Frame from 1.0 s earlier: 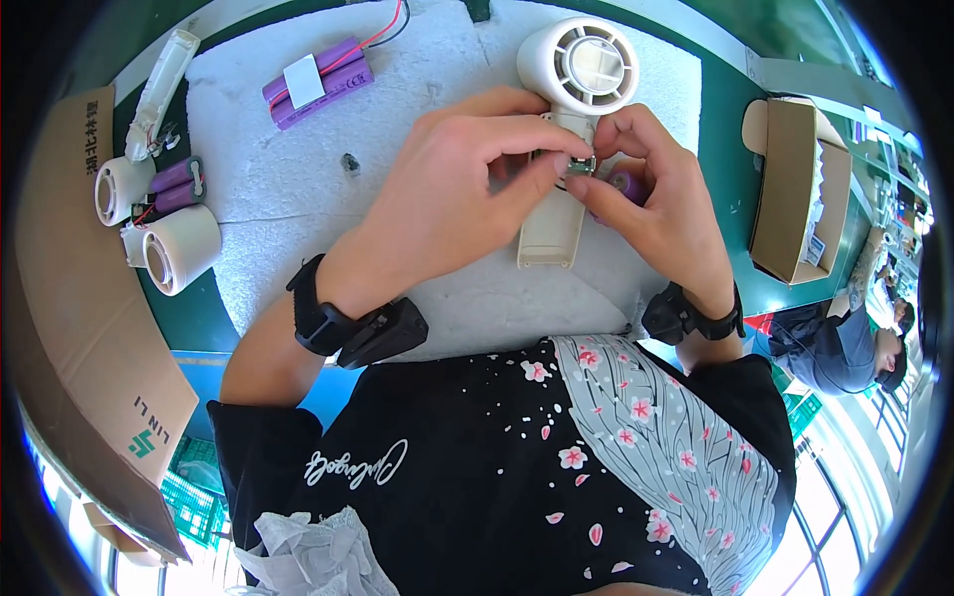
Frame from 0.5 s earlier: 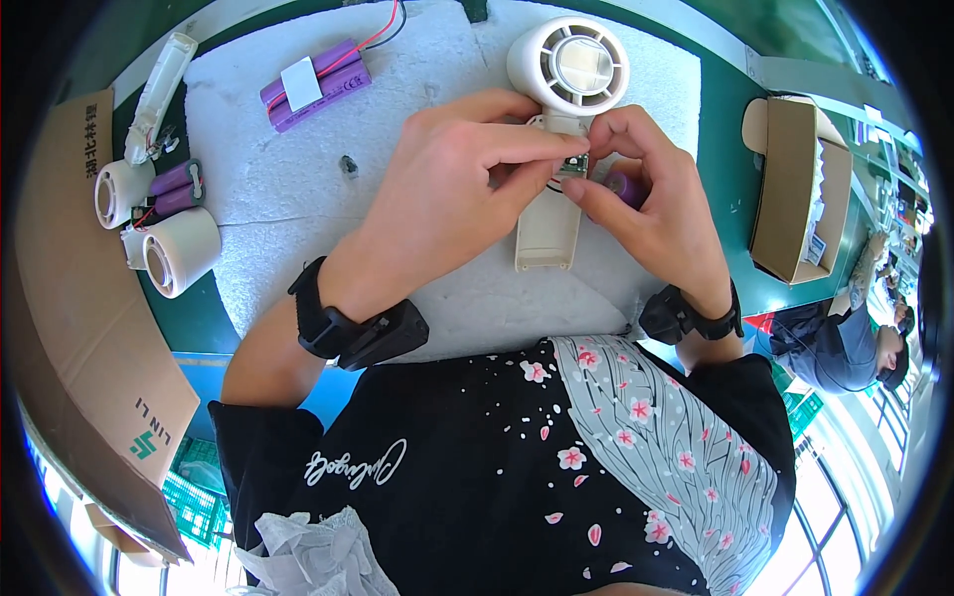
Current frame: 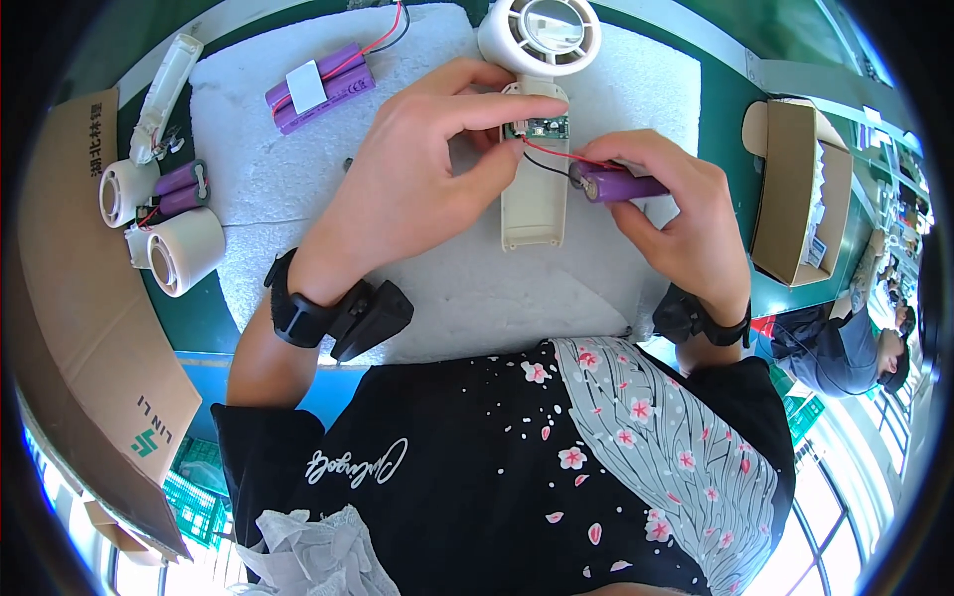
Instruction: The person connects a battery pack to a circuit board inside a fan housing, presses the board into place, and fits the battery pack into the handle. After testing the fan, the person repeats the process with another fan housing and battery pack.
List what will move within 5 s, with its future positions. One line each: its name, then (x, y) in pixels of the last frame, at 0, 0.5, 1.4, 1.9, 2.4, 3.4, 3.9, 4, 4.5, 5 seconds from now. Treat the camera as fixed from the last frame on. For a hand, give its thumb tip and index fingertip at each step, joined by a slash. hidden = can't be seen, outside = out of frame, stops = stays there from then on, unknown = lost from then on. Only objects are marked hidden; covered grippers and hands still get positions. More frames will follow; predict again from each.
purple battery pack: (623, 185) (614, 158) (610, 162) (607, 158) (620, 155) (620, 155) (619, 182) (619, 195) (637, 213) (622, 206)
white adhesive backing paper: hidden (619, 149) (611, 151) (600, 143) (678, 105) hidden hidden hidden hidden hidden
left hand: (508, 145)/(556, 116) (501, 146)/(552, 111) (520, 140)/(558, 109) (504, 140)/(541, 108) (500, 134)/(536, 104) (516, 147)/(564, 114) (513, 141)/(557, 102) (508, 138)/(552, 99) (516, 148)/(558, 107) (524, 148)/(563, 109)
right hand: (614, 204)/(595, 157) (646, 186)/(638, 156) (619, 180)/(623, 168) (616, 176)/(623, 165) (664, 147)/(676, 145) (833, 182)/(839, 173) (598, 194)/(591, 140) (607, 224)/(587, 167) (657, 280)/(587, 135) (641, 280)/(587, 143)

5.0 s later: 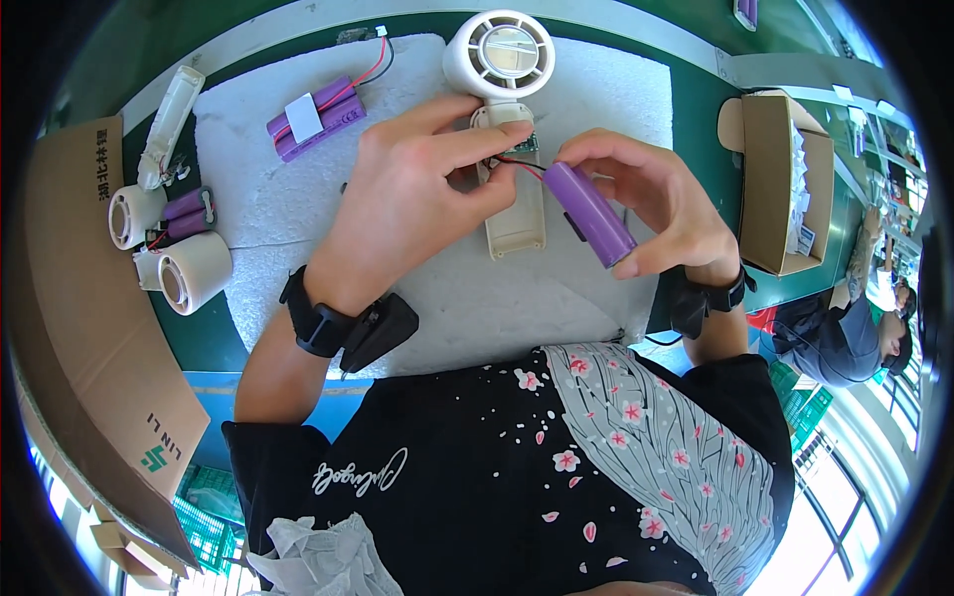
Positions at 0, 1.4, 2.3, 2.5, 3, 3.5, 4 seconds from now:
purple battery pack: (589, 215) (563, 241) (522, 215) (523, 211) (518, 208) stops
left hand: (494, 167)/(527, 126) (485, 178)/(524, 140) (489, 162)/(522, 134) (491, 162)/(526, 132) (496, 192)/(532, 132) (497, 195)/(523, 128) (505, 198)/(531, 124)
right hand: (614, 285)/(554, 156) (583, 302)/(557, 195) (540, 265)/(527, 205) (541, 261)/(532, 210) (541, 250)/(537, 200) (518, 233)/(518, 158) (526, 177)/(527, 168)

